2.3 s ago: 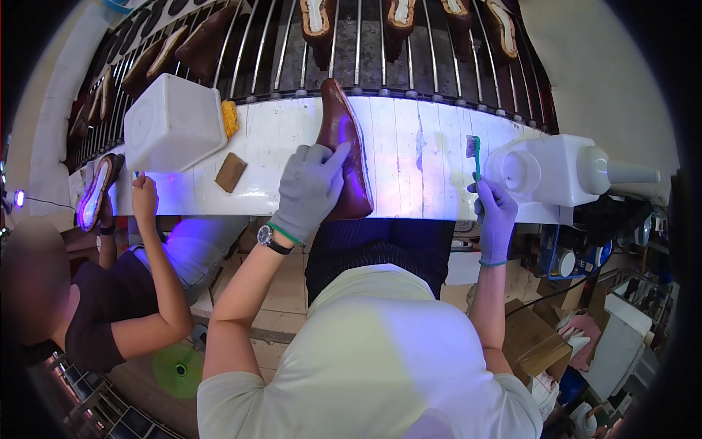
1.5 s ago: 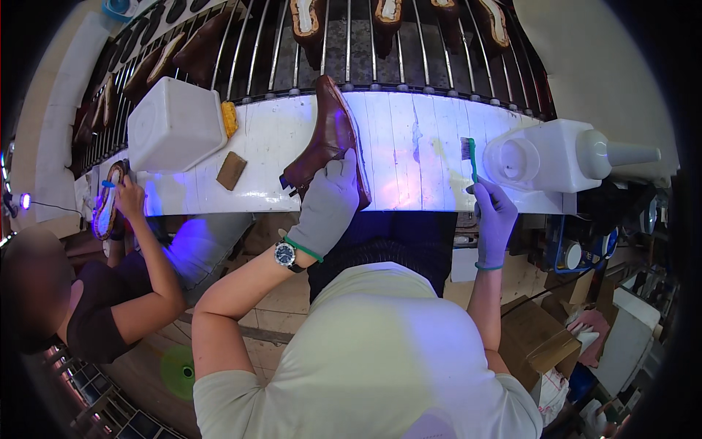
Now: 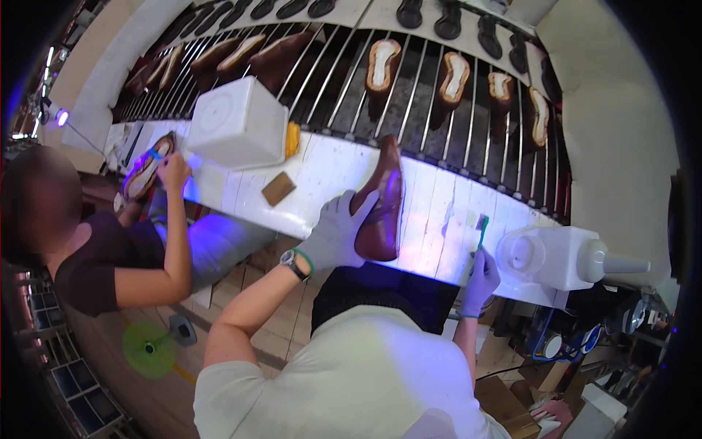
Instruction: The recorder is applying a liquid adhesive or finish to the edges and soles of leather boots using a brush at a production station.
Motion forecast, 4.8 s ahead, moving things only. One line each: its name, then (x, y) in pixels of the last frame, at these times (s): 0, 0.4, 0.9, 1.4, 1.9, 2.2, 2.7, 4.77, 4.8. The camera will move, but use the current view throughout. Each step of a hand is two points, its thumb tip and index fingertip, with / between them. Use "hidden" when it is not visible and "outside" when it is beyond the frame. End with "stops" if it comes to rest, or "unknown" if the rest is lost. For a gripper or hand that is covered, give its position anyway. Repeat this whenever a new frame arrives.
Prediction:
brown leather boot: (378, 206) (347, 173) (329, 97) (312, 58) stops
brown leather boot: (451, 86) (451, 86) (451, 86) (451, 86) (451, 86) (446, 90) (449, 92) (409, 256) (410, 257)
green toothbrush: (482, 238) (474, 238) (479, 238) (481, 240) (473, 243) (474, 247) (477, 242) (438, 289) (436, 290)
left hand: (364, 256)/(369, 190) (341, 212)/(301, 168) (329, 120)/(286, 105) (322, 81)/(283, 76) (420, 68)/(423, 70) (444, 55)/(450, 66) (435, 50)/(446, 60) (396, 254)/(420, 244) (399, 257)/(420, 243)
right hand: (478, 254)/(479, 247) (473, 252)/(477, 245) (476, 252)/(482, 245) (478, 254)/(482, 246) (471, 257)/(477, 250) (471, 260)/(477, 253) (474, 257)/(481, 249) (448, 302)/(454, 281) (445, 303)/(451, 282)

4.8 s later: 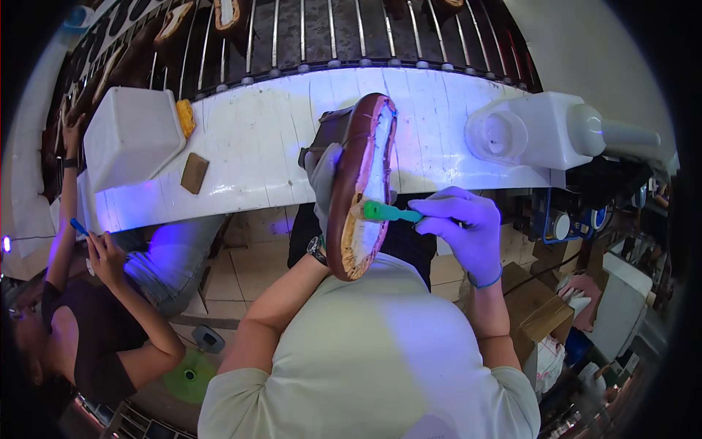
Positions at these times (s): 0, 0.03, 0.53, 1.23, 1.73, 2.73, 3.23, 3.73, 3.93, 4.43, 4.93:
brown leather boot: (356, 181) (357, 182) (363, 184) (362, 184) (365, 185) (374, 206) (374, 141) (346, 123) (303, 116) (316, 157) (373, 163)
green toothbrush: (399, 214) (397, 215) (408, 157) (410, 132) (404, 190) (402, 244) (401, 133) (425, 139) (517, 144) (499, 150) (492, 143)
left hand: (336, 187)/(364, 163) (340, 189)/(363, 161) (374, 198)/(364, 157) (380, 200)/(364, 157) (386, 196)/(366, 154) (396, 223)/(392, 161) (363, 194)/(398, 132) (327, 167)/(340, 121) (296, 149)/(296, 114) (266, 125)/(319, 123) (327, 116)/(360, 117)
right hand: (418, 226)/(416, 197) (415, 227)/(413, 199) (422, 177)/(422, 164) (428, 151)/(425, 146) (423, 207)/(419, 192) (427, 244)/(418, 217) (455, 139)/(445, 116) (485, 147)/(479, 131) (519, 161)/(524, 151) (505, 171)/(503, 164) (507, 169)/(500, 147)

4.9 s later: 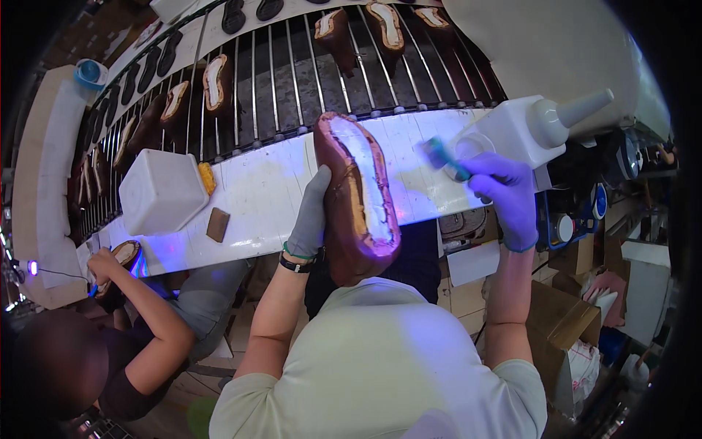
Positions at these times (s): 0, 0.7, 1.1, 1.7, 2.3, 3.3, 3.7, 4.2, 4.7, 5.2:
brown leather boot: (356, 200) (363, 194) (369, 196) (361, 203) (356, 200) (371, 243) (370, 259) (361, 261) (374, 235) (366, 222)
green toothbrush: (451, 162) (404, 167) (393, 128) (391, 148) (400, 197) (408, 234) (400, 229) (419, 232) (397, 200) (423, 241)
left hand: (319, 169)/(348, 166) (344, 172)/(350, 151) (371, 199)/(352, 155) (352, 191)/(358, 169) (328, 172)/(342, 162) (381, 202)/(397, 190) (421, 270)/(425, 243) (428, 282)/(429, 271) (383, 196)/(393, 181) (356, 170)/(374, 173)
right hand: (468, 181)/(459, 164) (432, 181)/(424, 161) (420, 146)/(416, 130) (428, 153)/(413, 137) (432, 207)/(421, 192) (433, 221)/(417, 208) (423, 214)/(404, 202) (440, 212)/(422, 202) (434, 202)/(419, 182) (449, 217)/(433, 205)

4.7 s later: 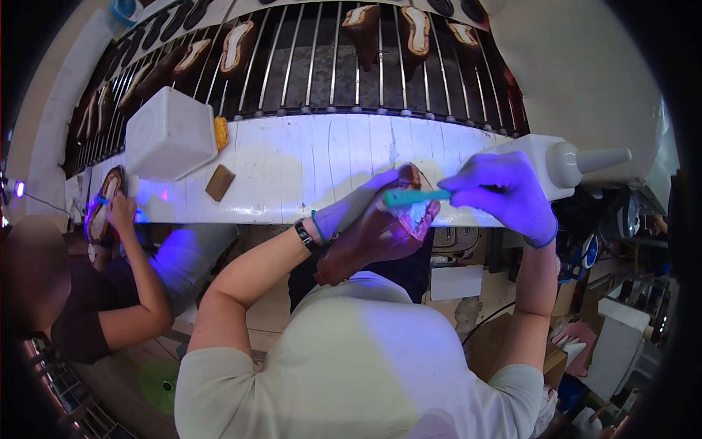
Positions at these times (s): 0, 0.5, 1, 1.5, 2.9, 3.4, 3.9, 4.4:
brown leather boot: (382, 227) (374, 214) (364, 220) (366, 223) (325, 181) (353, 198) (344, 191) (327, 178)
green toothbrush: (421, 196) (437, 242) (425, 223) (427, 237) (431, 188) (406, 185) (453, 183) (443, 201)
left hand: (401, 191)/(411, 180) (378, 160)/(392, 169) (379, 180)/(389, 172) (374, 176)/(386, 181) (326, 154)/(340, 144) (388, 189)/(382, 158) (354, 169)/(357, 152) (328, 208)/(294, 149)
right hand: (455, 207)/(446, 184) (466, 224)/(454, 210) (459, 222)/(448, 206) (459, 229)/(450, 213) (448, 198)/(444, 186) (441, 190)/(432, 169) (477, 192)/(469, 176) (443, 206)/(432, 210)

